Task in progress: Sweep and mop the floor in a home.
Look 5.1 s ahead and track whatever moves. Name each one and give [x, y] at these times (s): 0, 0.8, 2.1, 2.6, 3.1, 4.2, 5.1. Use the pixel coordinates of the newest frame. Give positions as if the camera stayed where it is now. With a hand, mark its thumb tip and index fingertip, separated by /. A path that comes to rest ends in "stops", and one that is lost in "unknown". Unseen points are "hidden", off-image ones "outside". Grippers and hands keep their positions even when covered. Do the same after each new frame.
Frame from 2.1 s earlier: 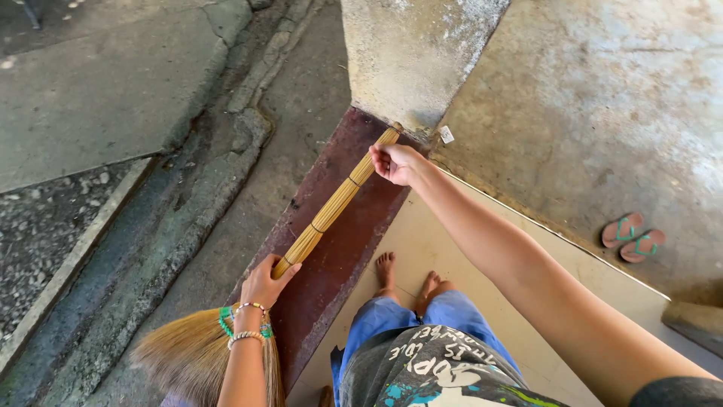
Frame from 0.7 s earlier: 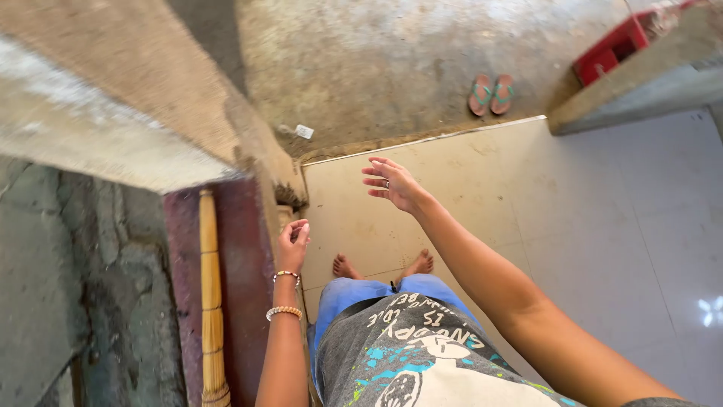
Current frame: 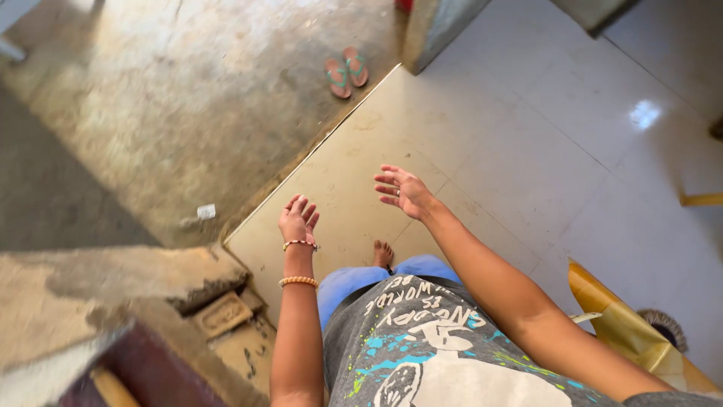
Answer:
left hand: [302, 201]/[299, 198] [379, 118]/[373, 115] [563, 80]/[561, 80] [618, 96]/[615, 94] [684, 109]/[681, 109] outside outside
right hand: [389, 173]/[382, 167] [484, 145]/[477, 141] [632, 186]/[627, 184] [697, 229]/[685, 230] outside/[718, 247] outside outside

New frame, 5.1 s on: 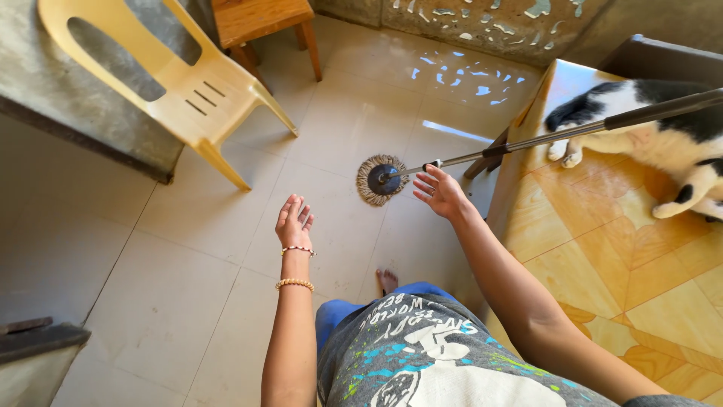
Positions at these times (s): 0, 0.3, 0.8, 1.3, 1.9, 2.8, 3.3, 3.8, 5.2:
round-headed spin mop with metal handle: [384, 179] [384, 179] [384, 179] [384, 179] [401, 120] [419, 71] [424, 70] [384, 80] [270, 74]
left hand: [297, 201]/[295, 197] [316, 176]/[313, 172] [330, 125]/[327, 123] [359, 91]/[357, 90] [383, 79]/[379, 78] [513, 89]/[496, 93] [522, 96]/[517, 98] [499, 95]/[493, 96] [359, 109]/[355, 110]
right hand: [429, 167]/[426, 168] [441, 160]/[435, 160] [464, 146]/[462, 151] [546, 141]/[547, 146] [658, 70]/[650, 77] outside outside outside/[618, 25] [394, 25]/[396, 51]

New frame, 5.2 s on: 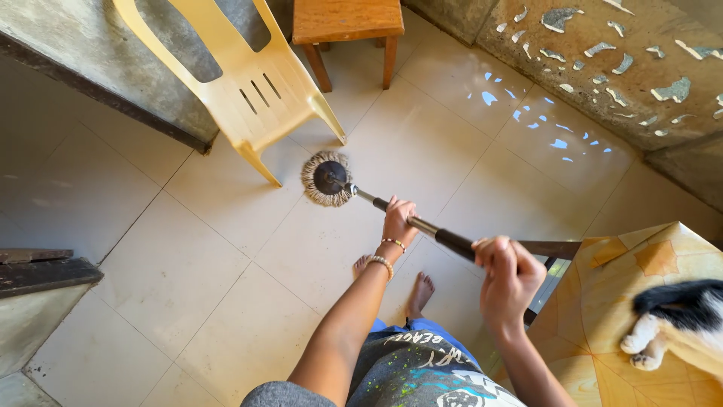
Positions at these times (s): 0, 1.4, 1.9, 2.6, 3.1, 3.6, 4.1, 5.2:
round-headed spin mop with metal handle: [330, 177] [380, 231] [392, 236] [290, 219] [223, 234] [152, 242] [168, 251] [247, 159]
left hand: [418, 215]/[414, 215] [470, 203]/[469, 195] [524, 232]/[514, 226] [438, 199]/[433, 197] [352, 193]/[352, 196] [282, 250]/[277, 246] [291, 240]/[287, 237] [315, 186]/[315, 187]
right hand: [502, 241]/[491, 269] [577, 202]/[583, 231] [719, 228]/[698, 244] [595, 154]/[590, 175] [457, 131]/[449, 155] [305, 262]/[302, 274] [299, 255]/[299, 272] [313, 244]/[316, 259]

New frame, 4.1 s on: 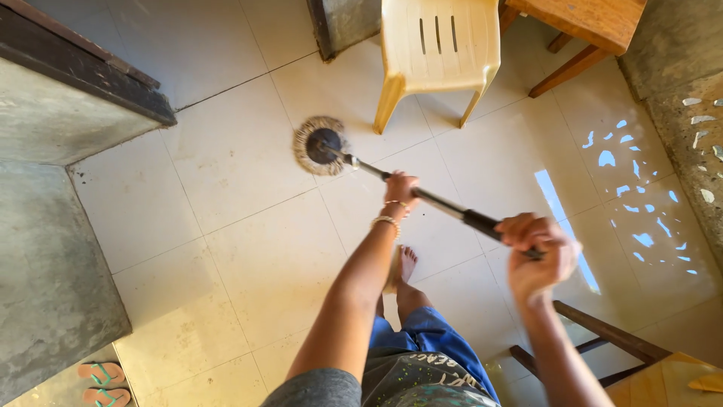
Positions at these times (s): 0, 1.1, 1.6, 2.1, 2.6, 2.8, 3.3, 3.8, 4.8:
round-headed spin mop with metal handle: [323, 146] [445, 95] [447, 92] [469, 150] [476, 200] [451, 187] [408, 161] [470, 223] [556, 348]
left hand: [416, 196]/[415, 191] [465, 158]/[462, 159] [461, 178]/[475, 138] [528, 241]/[531, 221] [525, 285]/[519, 275] [497, 276]/[488, 268] [405, 235]/[405, 231] [452, 313]/[455, 310] [483, 406]/outside
right hand: [548, 239]/[528, 254] [550, 234]/[527, 246] [549, 216]/[540, 221] [710, 338]/[692, 343] outside outside [497, 359]/[486, 359] outside outside

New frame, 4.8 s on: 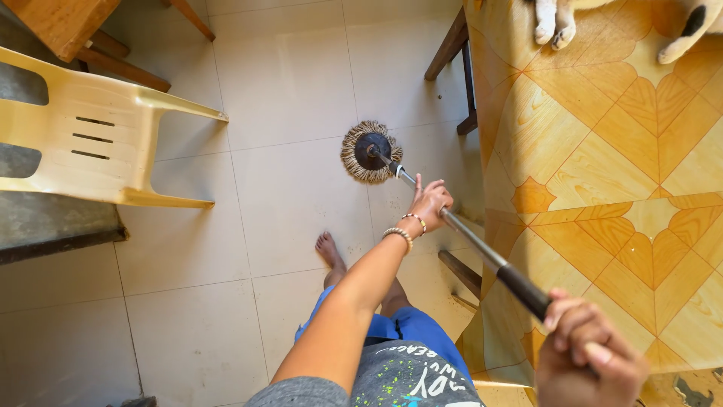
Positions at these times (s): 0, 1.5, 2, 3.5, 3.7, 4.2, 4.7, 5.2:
round-headed spin mop with metal handle: [373, 151] [412, 178] [428, 156] [474, 83] [458, 93] [388, 151] [406, 107] [426, 93]
left hand: [444, 218]/[445, 217] [469, 255]/[461, 255] [461, 253]/[460, 250] [490, 171]/[500, 159] [487, 177]/[500, 167] [468, 212]/[470, 207] [439, 185]/[447, 182] [458, 189]/[469, 182]
right hand: [593, 353]/[573, 365] outside [519, 400]/[502, 406] [607, 250]/[576, 265] [635, 259]/[602, 278] [703, 305]/[657, 325] [561, 301]/[537, 312] [600, 301]/[569, 317]

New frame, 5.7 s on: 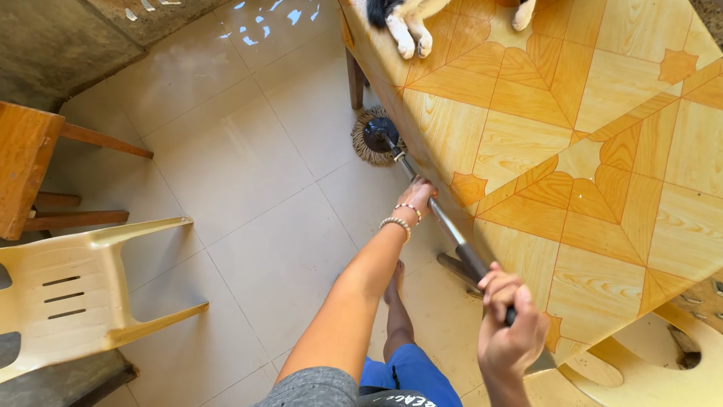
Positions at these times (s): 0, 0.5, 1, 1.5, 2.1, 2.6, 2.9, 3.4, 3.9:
round-headed spin mop with metal handle: [380, 135] [354, 171] [313, 228] [291, 191] [308, 186] [384, 175] [362, 199] [293, 273] [332, 222]
left hand: [427, 205]/[435, 198] [441, 221]/[449, 209] [406, 251]/[408, 250] [403, 223]/[404, 221] [405, 212]/[408, 212] [462, 226]/[467, 222] [467, 253]/[471, 249] [405, 289]/[407, 285] [452, 254]/[455, 253]
right hand: [529, 292]/[506, 315] [626, 281]/[604, 307] [591, 330]/[567, 362] [661, 347]/[623, 377] [549, 297]/[534, 325] [627, 346]/[601, 369] [703, 352]/[674, 379] [610, 337]/[594, 359] [669, 336]/[658, 374]

